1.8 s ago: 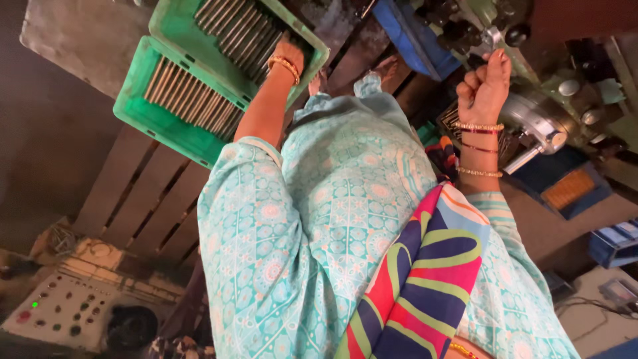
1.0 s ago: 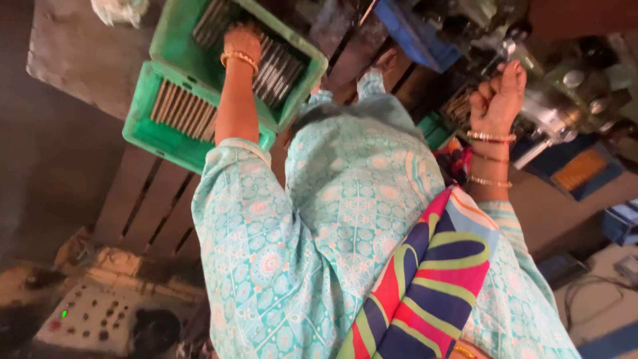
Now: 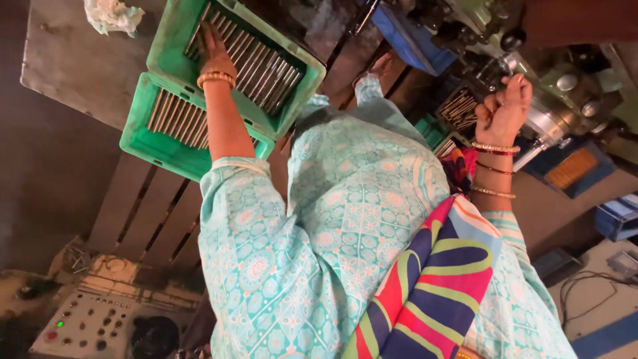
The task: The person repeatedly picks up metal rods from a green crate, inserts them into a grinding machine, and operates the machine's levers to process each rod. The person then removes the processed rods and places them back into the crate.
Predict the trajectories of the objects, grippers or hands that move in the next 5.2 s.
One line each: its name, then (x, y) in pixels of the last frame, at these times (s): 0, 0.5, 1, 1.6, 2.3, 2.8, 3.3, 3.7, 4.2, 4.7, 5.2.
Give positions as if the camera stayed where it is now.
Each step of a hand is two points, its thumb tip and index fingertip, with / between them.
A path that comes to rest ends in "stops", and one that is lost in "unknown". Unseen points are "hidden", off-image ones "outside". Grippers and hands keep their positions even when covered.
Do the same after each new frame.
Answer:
steel rod: hidden hidden hidden hidden hidden hidden (198, 100) (337, 54) (447, 115) (518, 146) outside
round steel driving dog: (512, 62) (508, 66) (499, 55) (501, 52) (477, 48) (486, 47) (491, 41) (475, 41) (489, 62) (561, 103) outside
thin steel hex key: (512, 75) (508, 79) (500, 68) (502, 67) (491, 53) (496, 52) (497, 46) (463, 41) (443, 56) (484, 80) outside
left hand: (219, 52)/(213, 19) (216, 49)/(206, 25) (269, 62)/(272, 48) (237, 56)/(236, 40) (252, 106)/(252, 104) (259, 118)/(260, 111) (187, 91)/(187, 81) (305, 43)/(308, 29) (431, 73)/(438, 29) (485, 77)/(490, 60) (590, 140)/(580, 132)
right hand: (523, 73)/(508, 82) (520, 77)/(506, 86) (514, 72)/(501, 80) (514, 67)/(500, 74) (505, 55)/(491, 62) (505, 52)/(492, 62) (507, 47)/(494, 57) (477, 43)/(463, 52) (453, 55)/(439, 67) (500, 86)/(490, 87) (530, 113)/(514, 144)

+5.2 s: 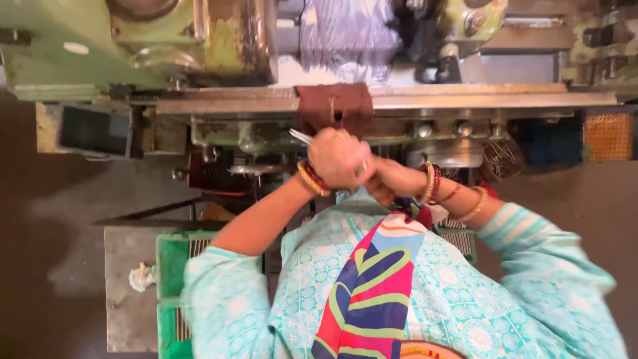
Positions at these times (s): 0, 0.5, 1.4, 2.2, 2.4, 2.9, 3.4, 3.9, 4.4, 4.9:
steel rod: (307, 140) outside outside outside outside outside outside outside hidden hidden
steel rod: hidden outside outside outside outside outside outside outside (277, 100) (242, 189)
round steel driving dog: (357, 121) (516, 13) outside outside outside outside outside outside hidden hidden
round steel driving dog: hidden outside hidden hidden hidden hidden hidden hidden hidden (252, 174)
thin steel hex key: (383, 105) (480, 23) hidden hidden hidden hidden hidden hidden hidden hidden
left hand: (372, 156)/(357, 158) (470, 63)/(434, 50) outside outside outside outside outside outside (235, 165)/(224, 163) (258, 176)/(245, 167)
right hand: (362, 156)/(373, 178) (502, 13)/(496, 26) outside outside outside outside outside (530, 107)/(531, 98) (325, 161)/(324, 162) (267, 164)/(268, 170)

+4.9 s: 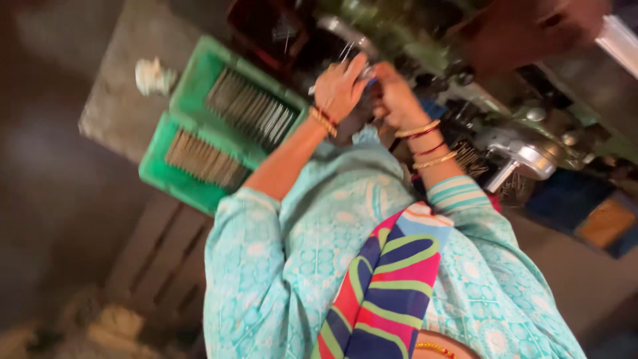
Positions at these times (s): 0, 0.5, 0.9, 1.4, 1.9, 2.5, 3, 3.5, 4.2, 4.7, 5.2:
steel rod: (334, 83) (361, 86) (381, 88) hidden hidden hidden hidden hidden hidden hidden hidden
steel rod: hidden hidden hidden hidden hidden (237, 119) (292, 68) (338, 89) (325, 86) (316, 84) hidden
round steel driving dog: (367, 73) (365, 57) (422, 37) (489, 46) (487, 49) (501, 39) (412, 36) (353, 51) (354, 65) (346, 88) (275, 74)
thin steel hex key: hidden hidden hidden (487, 60) (486, 63) (498, 55) (416, 73) (361, 69) hidden hidden (359, 116)
left hand: (369, 78)/(362, 59) (377, 61)/(364, 48) (382, 86)/(372, 80) (287, 105)/(289, 105) (267, 154)/(273, 147) (230, 117)/(235, 117) (279, 63)/(277, 56) (353, 67)/(352, 40) (368, 71)/(353, 52) (361, 79)/(343, 87) (292, 58)/(276, 79)
right hand: (378, 70)/(375, 78) (389, 56)/(382, 59) (426, 48)/(426, 45) (499, 58)/(491, 60) (496, 60)/(488, 64) (514, 54)/(503, 58) (423, 48)/(416, 58) (367, 60)/(361, 73) (370, 63)/(364, 82) (363, 83)/(364, 111) (421, 106)/(397, 120)

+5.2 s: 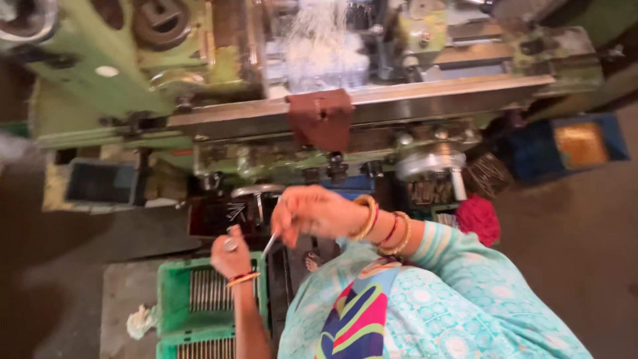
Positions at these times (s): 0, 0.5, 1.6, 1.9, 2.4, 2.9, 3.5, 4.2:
steel rod: hidden (329, 2) (329, 2) (329, 2) (329, 2) (329, 2) (329, 2) (321, 22)
steel rod: hidden hidden hidden hidden (247, 131) (325, 29) (326, 26) (313, 29)
round steel driving dog: (230, 244) (221, 246) (227, 203) (242, 184) (261, 136) (297, 2) (300, 15) (289, 25)
thin steel hex key: (270, 242) hidden hidden hidden hidden outside (472, 12) hidden
tailstock lever with black knob: (465, 2) (465, 2) (465, 2) (465, 2) (465, 2) outside (449, 9) (449, 3)
left hand: (235, 226)/(233, 246) (226, 224)/(224, 243) (237, 184)/(231, 203) (250, 163)/(245, 183) (273, 102)/(268, 117) outside (308, 5)/(310, 14) (294, 14)/(299, 21)
right hand: (301, 210)/(297, 226) (359, 323)/(358, 331) (375, 220)/(369, 227) (422, 163)/(410, 182) (445, 109)/(438, 140) outside (471, 10)/(469, 14) (472, 16)/(472, 14)

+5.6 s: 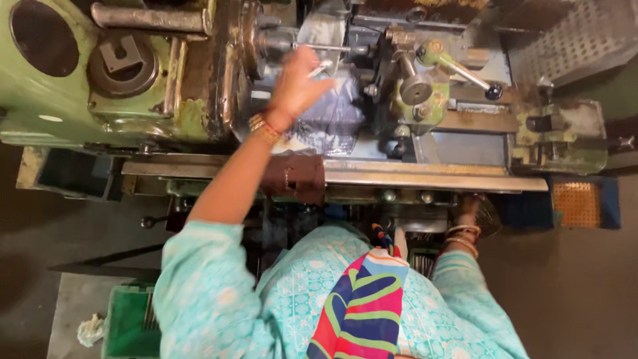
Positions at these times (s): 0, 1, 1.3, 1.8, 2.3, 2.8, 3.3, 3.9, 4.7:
steel rod: (317, 70) (169, 286) (158, 286) (198, 273) (222, 266) hidden hidden hidden hidden
steel rod: hidden hidden hidden hidden hidden hidden hidden (211, 288) (227, 254)
round steel driving dog: (295, 78) (230, 229) (225, 231) (240, 217) (318, 164) (332, 164) (336, 167) (338, 164) (236, 219)
thin steel hex key: hidden hidden hidden hidden (316, 177) (329, 179) (331, 182) (333, 179) (257, 239)
left hand: (332, 82)/(315, 62) (225, 237)/(212, 232) (219, 238)/(206, 234) (237, 222)/(226, 218) (253, 250)/(240, 245) (234, 254)/(234, 251) (236, 304)/(239, 304) (214, 292)/(214, 290) (224, 237)/(223, 221)
right hand: (476, 190)/(473, 189) (245, 223)/(243, 229) (232, 224)/(231, 230) (244, 217)/(243, 218) (319, 175)/(321, 178) (332, 179)/(333, 180) (334, 180)/(333, 181) (337, 178)/(337, 181) (246, 224)/(244, 231)

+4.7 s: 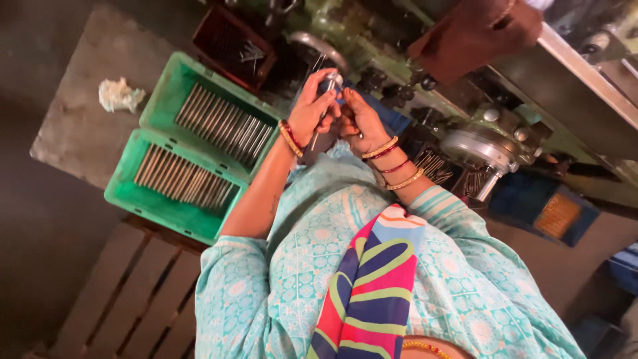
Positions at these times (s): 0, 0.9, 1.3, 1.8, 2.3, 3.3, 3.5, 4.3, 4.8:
steel rod: (322, 115) (316, 102) (317, 96) outside outside outside outside outside outside
round steel driving dog: (334, 80) (353, 127) (351, 107) (344, 67) outside outside outside outside outside
thin steel hex key: (353, 115) (374, 114) (383, 114) (546, 87) outside hidden hidden hidden hidden
tailstock lever with black knob: hidden outside outside outside outside outside outside outside (633, 14)
left hand: (333, 92)/(333, 73) (363, 123)/(351, 123) (368, 102)/(346, 102) (366, 57)/(357, 85) outside outside outside outside outside
right hand: (347, 91)/(342, 99) (347, 123)/(351, 151) (389, 108)/(385, 119) (547, 88)/(537, 90) outside outside outside outside outside

